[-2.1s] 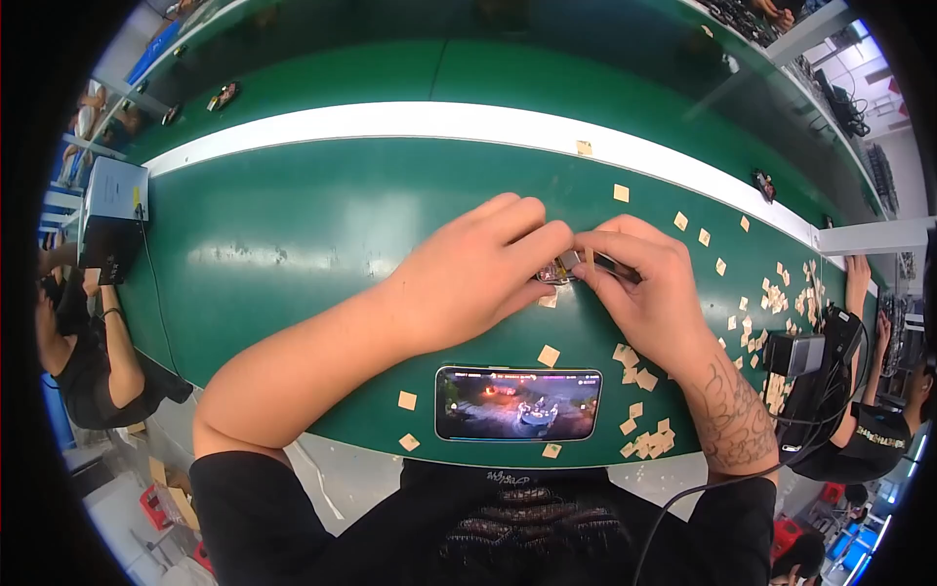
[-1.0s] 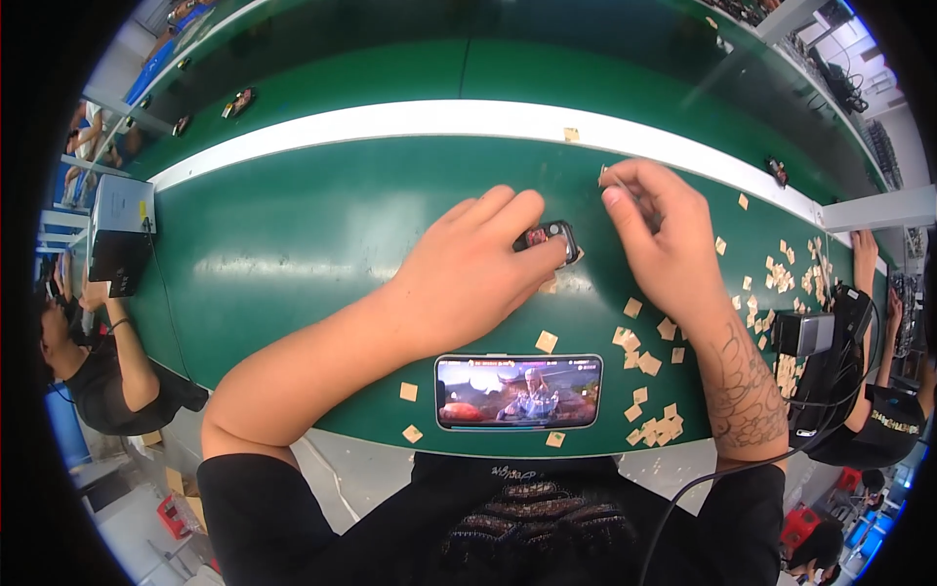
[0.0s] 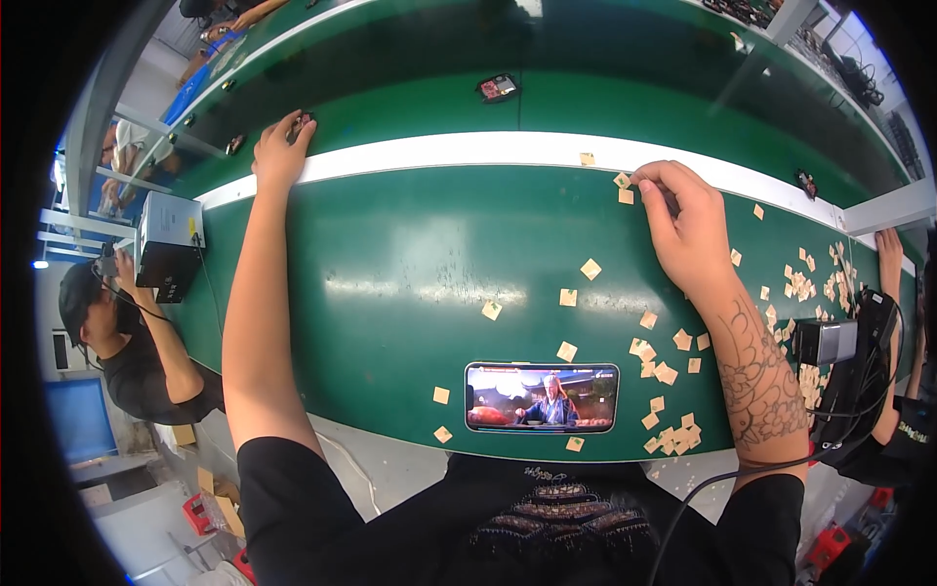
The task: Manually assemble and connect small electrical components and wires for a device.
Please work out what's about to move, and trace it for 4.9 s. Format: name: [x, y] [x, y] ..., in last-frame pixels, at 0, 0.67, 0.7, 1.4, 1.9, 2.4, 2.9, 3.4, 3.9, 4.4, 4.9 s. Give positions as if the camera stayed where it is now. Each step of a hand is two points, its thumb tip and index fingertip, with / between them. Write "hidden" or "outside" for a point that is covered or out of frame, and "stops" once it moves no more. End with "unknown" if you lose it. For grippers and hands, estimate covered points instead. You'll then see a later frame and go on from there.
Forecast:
small black device housing with battery: [299, 126] [557, 266] [556, 262] [541, 267] [553, 266] [541, 260] [551, 262] stops
black tweezers: [666, 196] [664, 203] [665, 205] [628, 260] [610, 275] [649, 258] [632, 265] [646, 259] [626, 267] [641, 261] [645, 253]
left hand: [307, 121]/[290, 111] [559, 297]/[583, 236] [557, 297]/[579, 231] [548, 299]/[568, 251] [560, 299]/[570, 249] [553, 292]/[569, 239] [557, 289]/[569, 262] [554, 295]/[566, 274] [560, 294]/[569, 266] [561, 293]/[570, 261] [559, 294]/[576, 276]
right hand: [646, 181]/[639, 179] [647, 189]/[634, 183] [645, 192]/[631, 186] [612, 289]/[595, 278] [605, 277]/[600, 267] [627, 259]/[632, 253] [605, 272]/[595, 246] [617, 269]/[605, 250] [597, 272]/[588, 249] [608, 267]/[600, 246] [616, 266]/[607, 243]

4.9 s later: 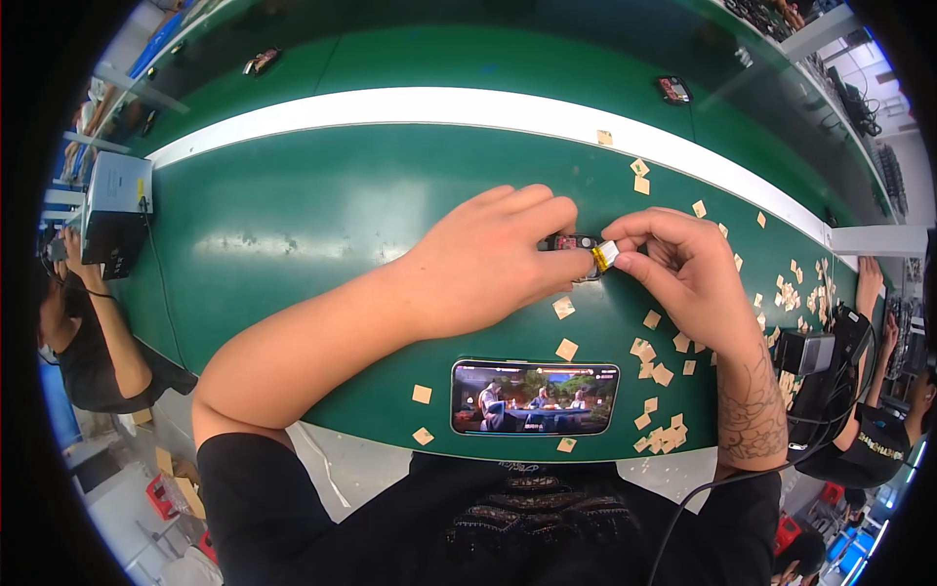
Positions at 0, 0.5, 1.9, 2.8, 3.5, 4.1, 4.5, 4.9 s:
small black device housing with battery: [574, 255] [576, 257] [577, 260] [577, 262] [572, 268] [588, 266] [601, 271] [626, 247]
black tweezers: [653, 249] [632, 265] [644, 254] [630, 269] [626, 266] [656, 238] [636, 244] [641, 241]
left hand: [555, 284]/[577, 266] [552, 285]/[570, 261] [556, 288]/[571, 257] [553, 286]/[568, 259] [555, 285]/[577, 244] [555, 291]/[573, 265] [572, 273]/[600, 237] [579, 233]/[592, 204]
right hand: [620, 259]/[613, 234] [609, 267]/[600, 243] [611, 260]/[604, 232] [598, 265]/[591, 242] [589, 269]/[584, 246] [622, 234]/[624, 219] [600, 254]/[601, 237] [605, 238]/[609, 219]

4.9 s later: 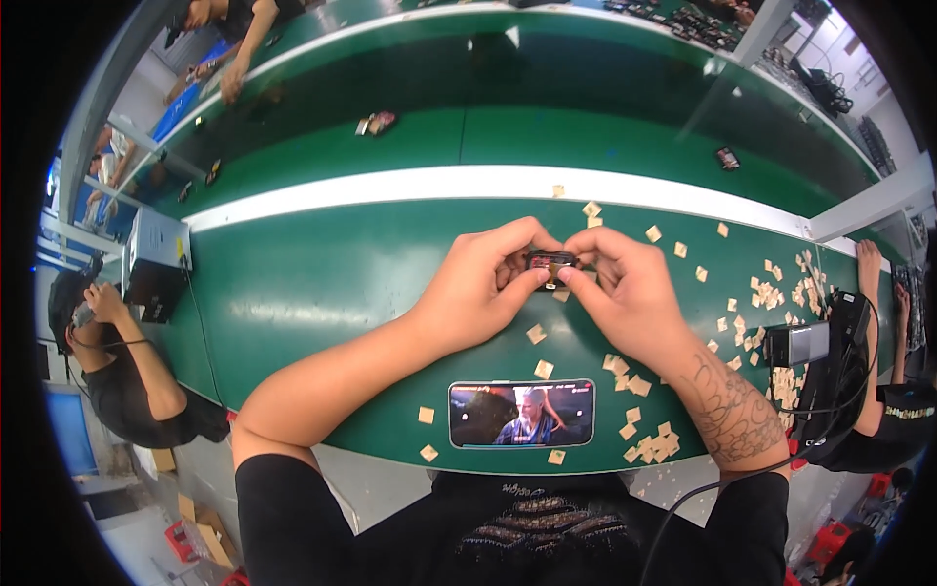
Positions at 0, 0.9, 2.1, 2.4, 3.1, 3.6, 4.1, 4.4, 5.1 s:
small black device housing with battery: [552, 267] [521, 136] stops
small black device housing with battery: [379, 123] [450, 128] [514, 276] stops
black tweezers: [597, 268] [622, 241] [602, 264] [597, 269] [626, 250] [598, 271] [607, 262] [581, 273] [595, 269]
left hand: [544, 270]/[552, 245] [446, 146]/[452, 99] [528, 295]/[564, 229] [533, 291]/[559, 227] [530, 296]/[549, 280] [531, 296]/[540, 271] [533, 301]/[543, 274] [533, 300]/[543, 273] [536, 297]/[546, 259]
right hand: [566, 270]/[568, 254] [594, 234]/[594, 234] [578, 289]/[574, 278] [583, 271]/[578, 262] [608, 244]/[605, 240] [571, 282]/[567, 254] [586, 270]/[576, 255] [570, 274]/[559, 254] [567, 273]/[558, 254]

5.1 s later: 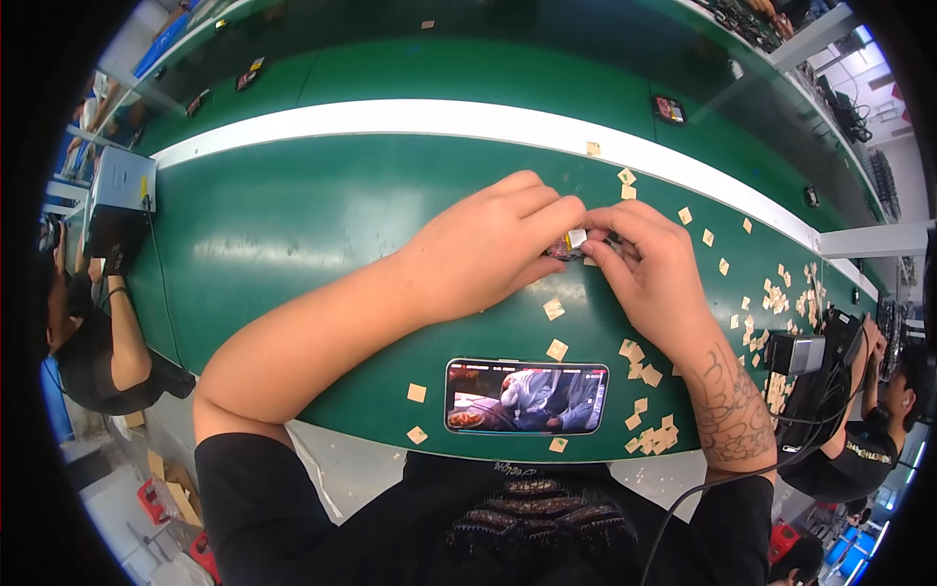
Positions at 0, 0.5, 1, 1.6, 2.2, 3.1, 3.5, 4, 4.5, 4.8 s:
left hand: [551, 267]/[572, 227] [551, 267]/[570, 226] [550, 268]/[569, 245] [557, 258]/[581, 213] [559, 247]/[582, 223] [554, 248]/[573, 226] [555, 245]/[566, 224] [547, 241]/[565, 227] [563, 242]/[560, 229] [562, 239]/[552, 231]
right hand: [588, 245]/[583, 223] [582, 246]/[578, 230] [601, 237]/[600, 216] [594, 243]/[593, 223] [579, 249]/[583, 238] [588, 258]/[590, 228] [584, 253]/[583, 234] [585, 253]/[581, 238] [596, 247]/[594, 228] [598, 243]/[596, 224]

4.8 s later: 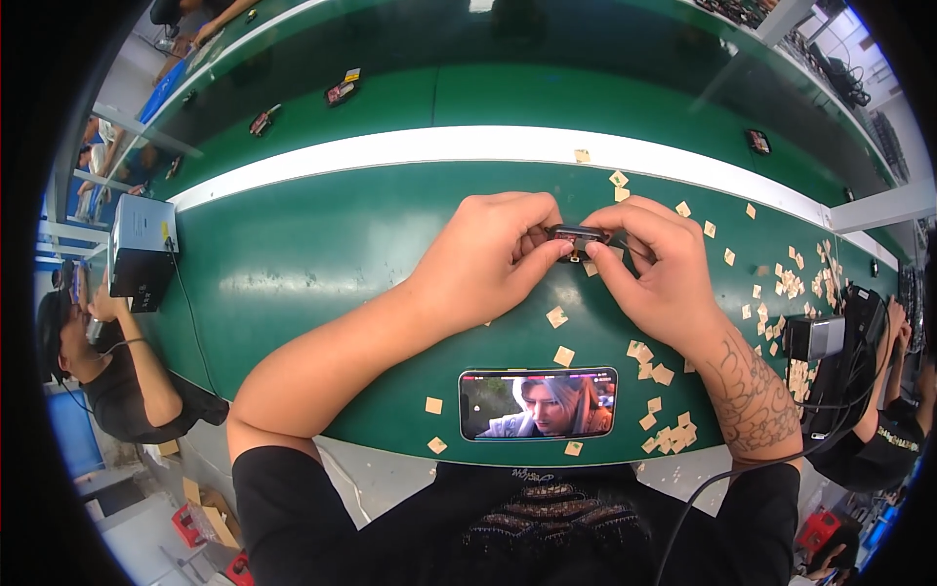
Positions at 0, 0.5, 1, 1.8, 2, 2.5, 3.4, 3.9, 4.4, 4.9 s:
small black device housing with battery: [577, 242] [580, 242] [580, 242] [586, 241] [585, 243] [586, 234] [603, 285] [605, 286] [597, 197] [653, 95]
black tweezers: [632, 251] [635, 254] [632, 252] [634, 246] [635, 248] [655, 253] hidden hidden [677, 254] [659, 200]
left hand: [561, 246]/[550, 239] [562, 249]/[551, 245] [564, 247]/[549, 245] [562, 247]/[556, 246] [559, 247]/[552, 244] [562, 242]/[556, 233] [544, 303]/[566, 281] [542, 301]/[565, 272] [560, 201]/[561, 182] [563, 85]/[546, 67]
right hand: [596, 246]/[592, 228] [593, 249]/[589, 231] [595, 246]/[590, 229] [590, 244]/[582, 228] [589, 243]/[580, 227] [602, 242]/[596, 219] [619, 286]/[617, 284] [630, 300]/[619, 274] [623, 230]/[634, 199] [645, 189]/[636, 179]

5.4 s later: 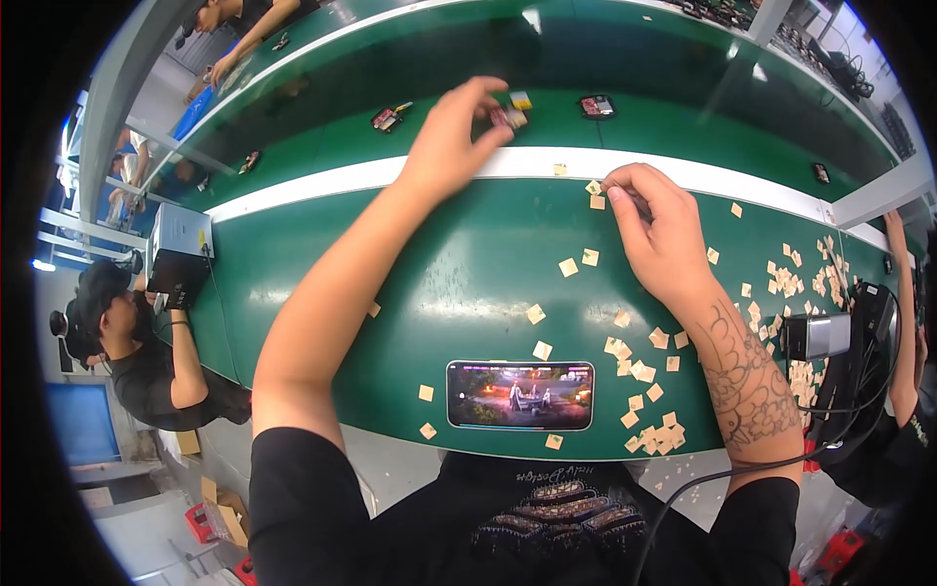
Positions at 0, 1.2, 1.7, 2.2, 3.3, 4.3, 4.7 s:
small black device housing with battery: [505, 117] [480, 251] [485, 245] [496, 250] [491, 263] [503, 267] [524, 259]
black tweezers: [638, 202] [585, 256] [590, 256] [597, 260] [587, 270] [586, 260] [591, 254]
left hand: [503, 139]/[502, 92] [520, 292]/[533, 241] [519, 296]/[530, 271] [518, 301]/[531, 273] [523, 307]/[535, 277] [524, 298]/[540, 275] [527, 277]/[538, 239]
right hand: [609, 194]/[600, 190] [590, 258]/[577, 249] [567, 262]/[564, 239] [576, 279]/[569, 254] [561, 282]/[552, 260] [563, 268]/[560, 244] [556, 261]/[551, 248]

